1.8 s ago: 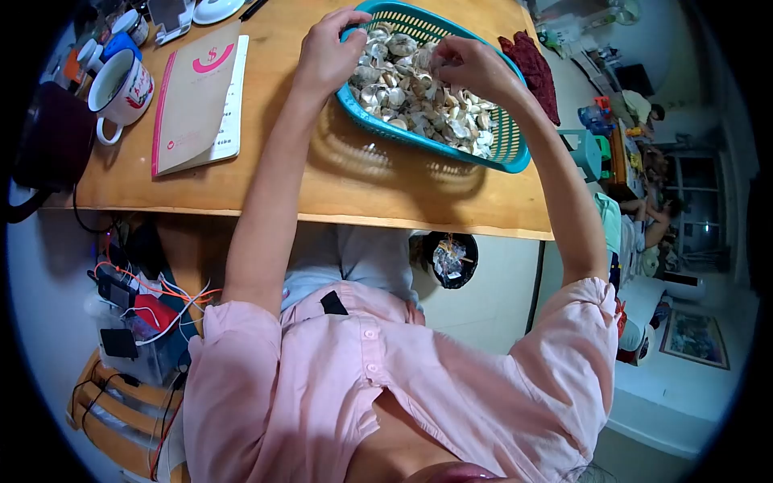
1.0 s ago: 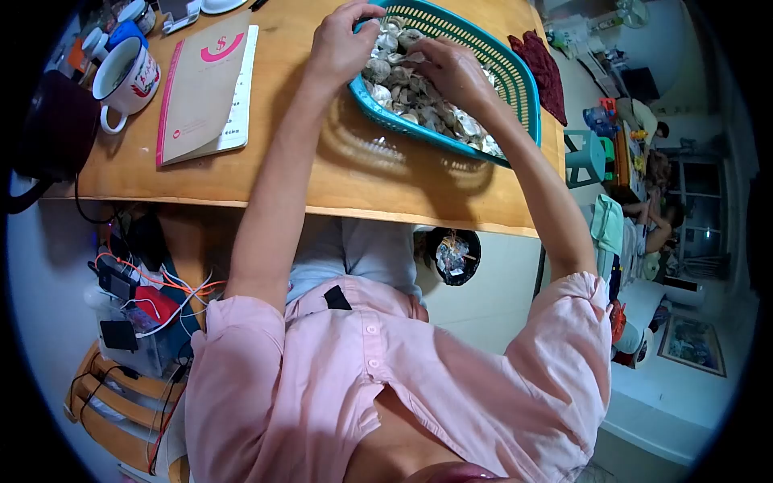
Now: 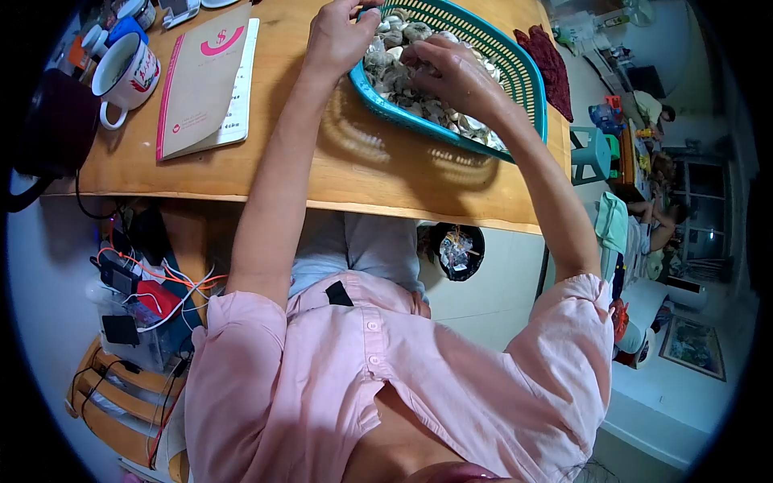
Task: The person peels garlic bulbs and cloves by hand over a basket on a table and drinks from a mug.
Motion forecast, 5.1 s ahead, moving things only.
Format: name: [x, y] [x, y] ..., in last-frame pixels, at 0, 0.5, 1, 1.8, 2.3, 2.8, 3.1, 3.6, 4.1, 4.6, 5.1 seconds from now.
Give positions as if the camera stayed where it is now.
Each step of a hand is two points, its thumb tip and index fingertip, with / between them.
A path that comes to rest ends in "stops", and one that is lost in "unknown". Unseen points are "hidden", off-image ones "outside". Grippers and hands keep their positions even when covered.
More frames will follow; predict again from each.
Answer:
garlic skin scraps: hidden [491, 60] [491, 66] [511, 96] [511, 92] [502, 88] hidden hidden hidden hidden hidden
left hand: [373, 17]/[379, 4] [479, 69]/[489, 45] [470, 52]/[468, 49] [500, 77]/[508, 76] [532, 69]/[539, 60] [450, 65]/[492, 47] [474, 85]/[500, 58] [357, 143]/[367, 117] [350, 204]/[376, 176] [173, 223]/[167, 201] [101, 100]/[112, 119]
right hand: [409, 79]/[408, 55] [492, 69]/[486, 69] [505, 80]/[497, 81] [521, 80]/[500, 71] [532, 75]/[510, 71] [504, 84]/[492, 69] [605, 147]/[600, 130] [494, 254]/[492, 248] [470, 259]/[485, 251] [531, 271]/[527, 266] [549, 200]/[555, 183]

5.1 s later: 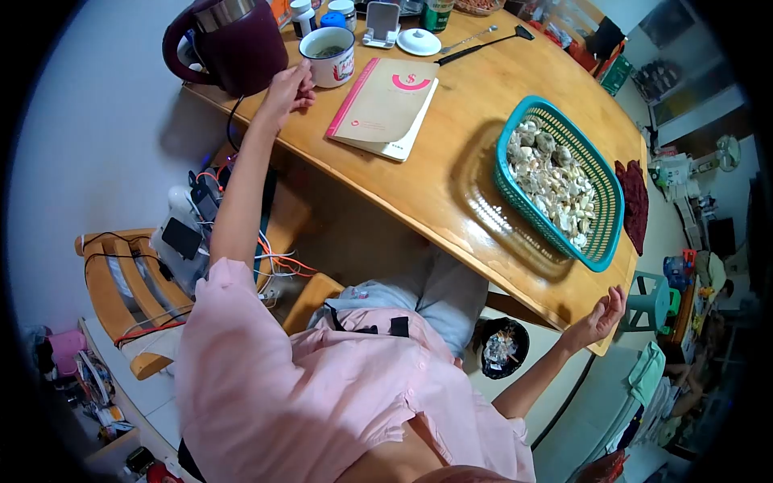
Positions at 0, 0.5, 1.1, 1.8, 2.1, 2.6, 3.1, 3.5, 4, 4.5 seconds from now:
white enamel mug: [327, 57] [319, 57] [419, 330] [443, 387] [438, 401] [433, 403] [399, 431] [371, 384] [328, 76] [320, 66]
left hand: [307, 61]/[307, 81] [269, 67]/[264, 95] [267, 330]/[273, 320] [249, 477]/[270, 404] [244, 481]/[266, 411] outside/[293, 421] outside/[254, 435] [180, 402]/[250, 356] [272, 83]/[270, 113] [285, 69]/[285, 91]
right hand: [601, 303]/[609, 289] [594, 280]/[604, 271] [596, 283]/[604, 276] [590, 217]/[588, 201] [556, 173]/[552, 155] [531, 152]/[525, 141] [530, 151]/[533, 148] [541, 144]/[544, 137] [612, 175]/[582, 170] [587, 190]/[584, 174]

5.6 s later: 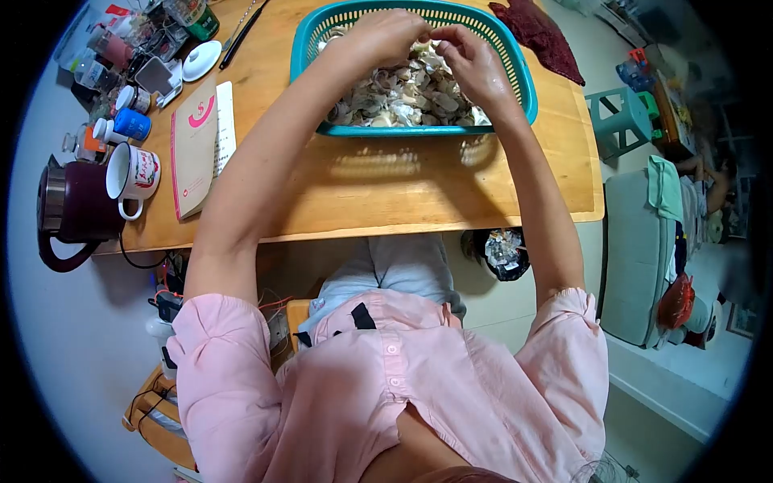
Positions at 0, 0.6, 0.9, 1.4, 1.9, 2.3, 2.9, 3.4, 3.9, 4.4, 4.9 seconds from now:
pale garlic clove: [432, 41] [421, 5] outside hidden hidden hidden hidden hidden hidden hidden hidden
whole garlic bulb: hidden hidden hidden [366, 43] [405, 15] outside outside outside outside outside outside
left hand: [408, 46]/[422, 40] [414, 6]/[413, 5] outside [364, 54]/[364, 32] [392, 27]/[406, 3] outside outside outside outside outside outside
right hand: [439, 44]/[433, 37] [442, 25]/[431, 16] outside [444, 27]/[445, 20] [435, 4]/outside outside outside outside outside outside outside

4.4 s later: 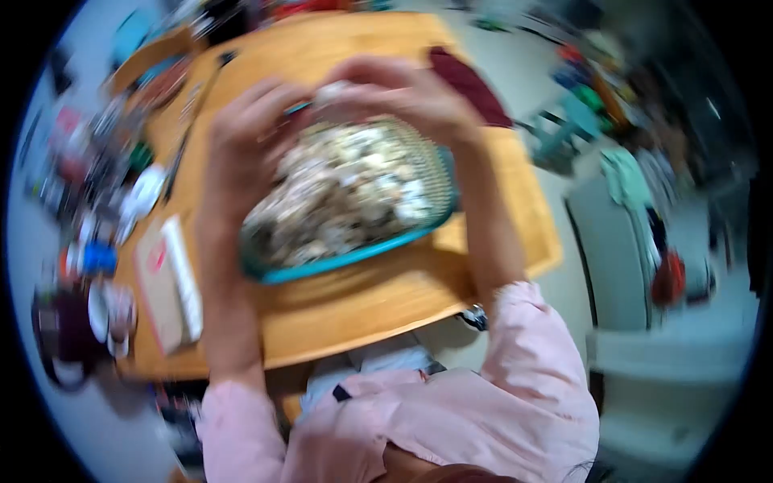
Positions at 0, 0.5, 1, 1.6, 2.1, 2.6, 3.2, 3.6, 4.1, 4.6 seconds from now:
whole garlic bulb: [335, 97] [324, 115] [326, 100] [313, 94] [321, 90] [319, 96] [311, 107] [312, 101] [306, 108] [301, 106]
left hand: [308, 113]/[311, 97] [301, 115]/[302, 116] [295, 107]/[296, 102] [275, 129]/[270, 133] [299, 89]/[298, 98] [296, 103]/[298, 102] [318, 112]/[309, 99] [304, 98]/[295, 106] [289, 80]/[289, 104] [283, 101]/[285, 110]
right hand: [339, 94]/[326, 91] [324, 121]/[331, 108] [315, 128]/[329, 89] [322, 119]/[317, 87] [323, 118]/[316, 82] [332, 100]/[316, 75] [321, 120]/[310, 83] [310, 117]/[307, 87] [307, 121]/[308, 94] [317, 121]/[308, 83]

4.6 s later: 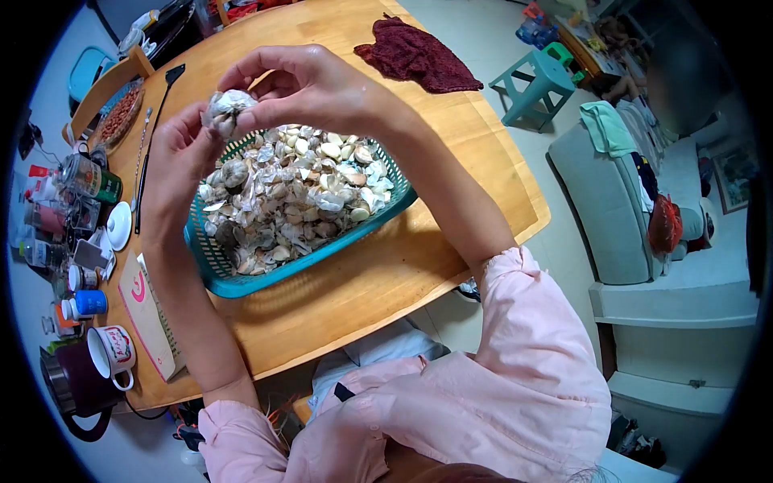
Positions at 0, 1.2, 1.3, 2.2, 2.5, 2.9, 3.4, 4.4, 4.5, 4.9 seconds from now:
whole garlic bulb: [230, 112] [234, 91] [234, 91] [210, 95] [208, 95] [223, 78] [231, 85] [265, 90] [265, 89] [258, 97]
left hand: [214, 111]/[219, 118] [211, 88]/[222, 95] [207, 86]/[220, 94] [180, 93]/[211, 91] [186, 100]/[216, 97] [184, 96]/[211, 82] [186, 94]/[208, 85] [219, 111]/[226, 93] [206, 110]/[215, 88] [221, 114]/[223, 102]
right hand: [242, 126]/[229, 87] [221, 112]/[230, 82] [221, 112]/[229, 82] [190, 113]/[205, 93] [193, 106]/[207, 86] [210, 85]/[221, 69] [242, 79]/[225, 74] [239, 79]/[239, 87] [241, 77]/[239, 87] [226, 93]/[221, 95]

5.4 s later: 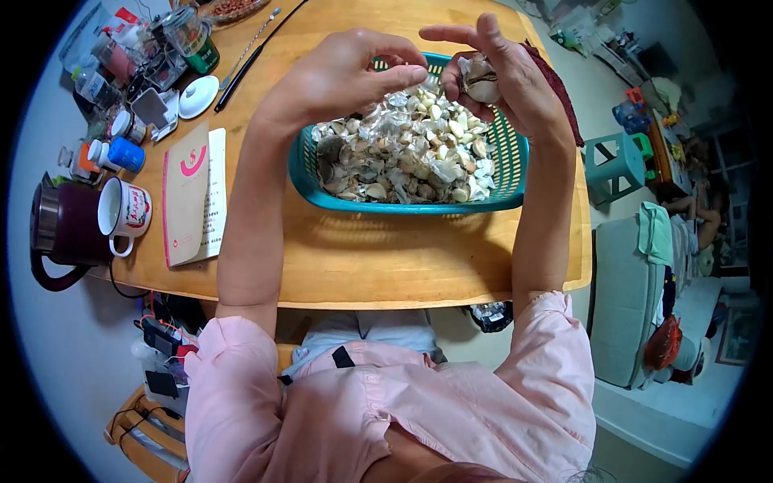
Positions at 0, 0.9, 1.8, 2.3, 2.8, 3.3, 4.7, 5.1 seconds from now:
whole garlic bulb: [479, 78] [444, 51] [449, 25] [443, 26] [441, 36] [447, 36] [465, 37] [464, 41]
left hand: [419, 81]/[418, 72] [452, 45]/[433, 39] [420, 14]/[431, 53] [419, 49]/[421, 58] [444, 26]/[429, 41] [429, 26]/[434, 40] [441, 41]/[434, 61] [417, 39]/[427, 44]
right hand: [455, 43]/[428, 54] [483, 26]/[421, 27] [456, 23]/[444, 32] [456, 28]/[441, 19] [442, 33]/[425, 22] [439, 28]/[423, 24] [462, 32]/[452, 34] [454, 39]/[450, 32]

